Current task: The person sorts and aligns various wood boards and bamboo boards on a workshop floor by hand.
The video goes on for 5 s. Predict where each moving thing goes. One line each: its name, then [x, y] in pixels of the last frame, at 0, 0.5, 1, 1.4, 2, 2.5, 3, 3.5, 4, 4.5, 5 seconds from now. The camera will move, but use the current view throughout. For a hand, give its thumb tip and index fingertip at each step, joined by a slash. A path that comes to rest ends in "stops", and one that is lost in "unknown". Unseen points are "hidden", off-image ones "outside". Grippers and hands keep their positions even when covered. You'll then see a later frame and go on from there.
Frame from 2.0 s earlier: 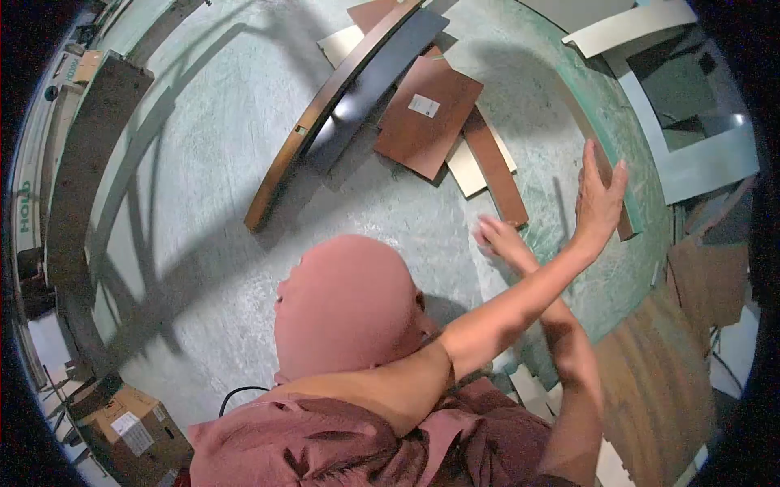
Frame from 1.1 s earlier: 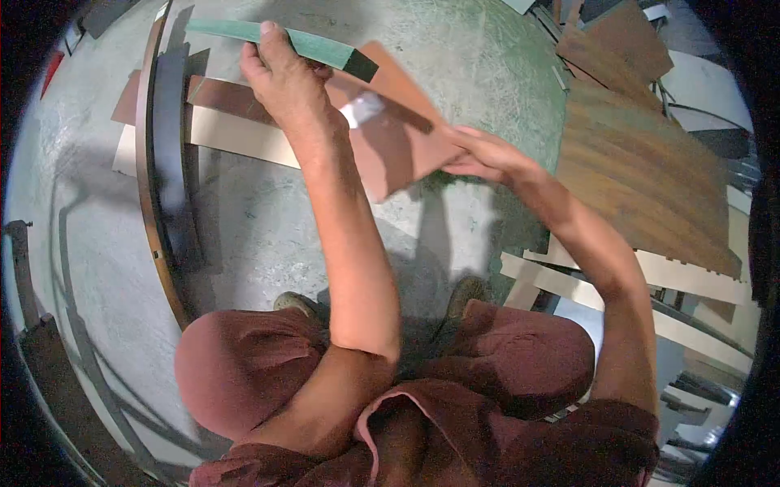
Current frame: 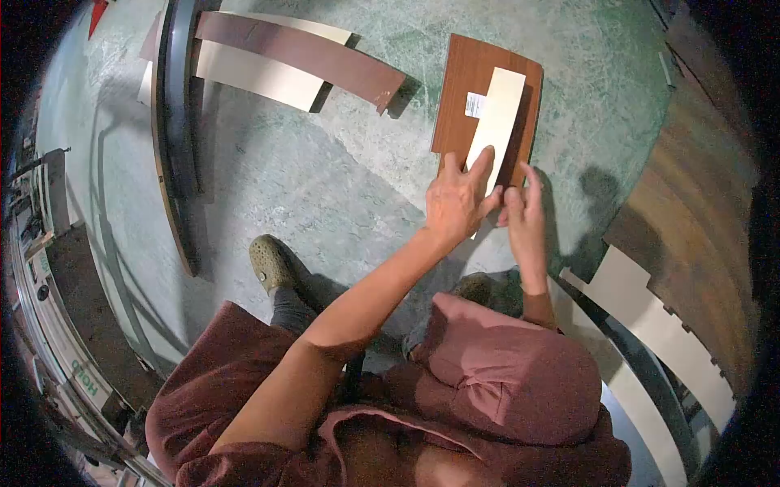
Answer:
narrow cream board with green edge: [492, 149] [494, 151] [496, 149] [496, 143] [525, 103] [548, 70] [533, 117] [530, 120] [529, 84] [495, 78] [477, 106]
left hand: [492, 193]/[487, 149] [469, 210]/[470, 171] [474, 198]/[473, 155] [475, 196]/[471, 154] [502, 148]/[501, 104] [524, 113]/[524, 75] [498, 161]/[506, 117] [496, 166]/[505, 123] [504, 132]/[507, 90] [472, 127]/[471, 85] [455, 161]/[454, 115]
right hand: [510, 189]/[517, 171] [476, 212]/[500, 184] [481, 204]/[507, 176] [483, 202]/[504, 172] [523, 162]/[536, 128] [548, 127]/[556, 96] [514, 170]/[536, 138] [512, 171]/[532, 140] [523, 134]/[536, 106] [492, 129]/[504, 96] [479, 158]/[487, 124]

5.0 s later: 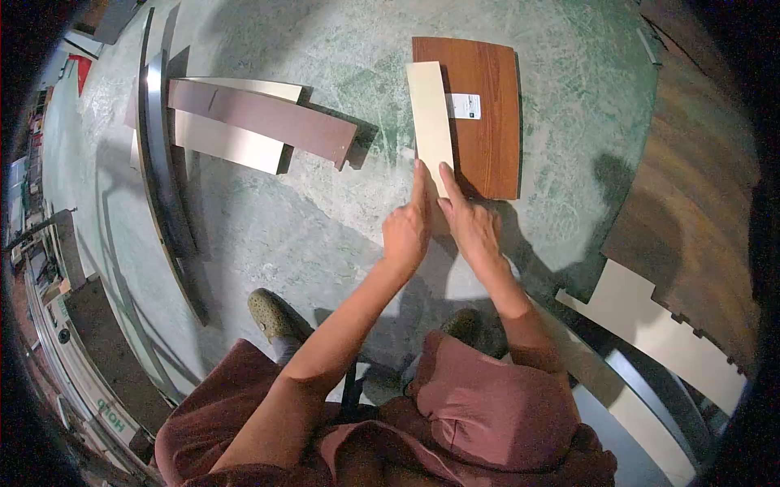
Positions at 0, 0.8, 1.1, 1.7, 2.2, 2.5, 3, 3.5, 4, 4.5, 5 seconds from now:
narrow cream board with green edge: [434, 144] [473, 133] [509, 80] [502, 111] [469, 134] [458, 74] [428, 153] [431, 150] [454, 166] [450, 151] [403, 132]
wide reddish-brown board with white label: [469, 116] [469, 116] [469, 116] [469, 116] [469, 116] [469, 116] [469, 116] [469, 116] [469, 116] [477, 115] [497, 167]
left hand: [420, 205]/[410, 159] [454, 192]/[451, 149] [490, 130]/[488, 91] [478, 161]/[479, 118] [450, 190]/[446, 147] [440, 125]/[436, 86] [415, 208]/[407, 168] [453, 198]/[403, 157] [475, 193]/[454, 172] [468, 174]/[453, 164] [405, 132]/[409, 139]
right hand: [442, 200]/[446, 162] [477, 189]/[486, 154] [512, 130]/[517, 101] [500, 161]/[507, 130] [472, 185]/[479, 151] [466, 124]/[469, 93] [436, 209]/[442, 173] [520, 178]/[525, 168] [495, 153]/[506, 162] [535, 152]/[546, 159] [549, 247]/[552, 236]

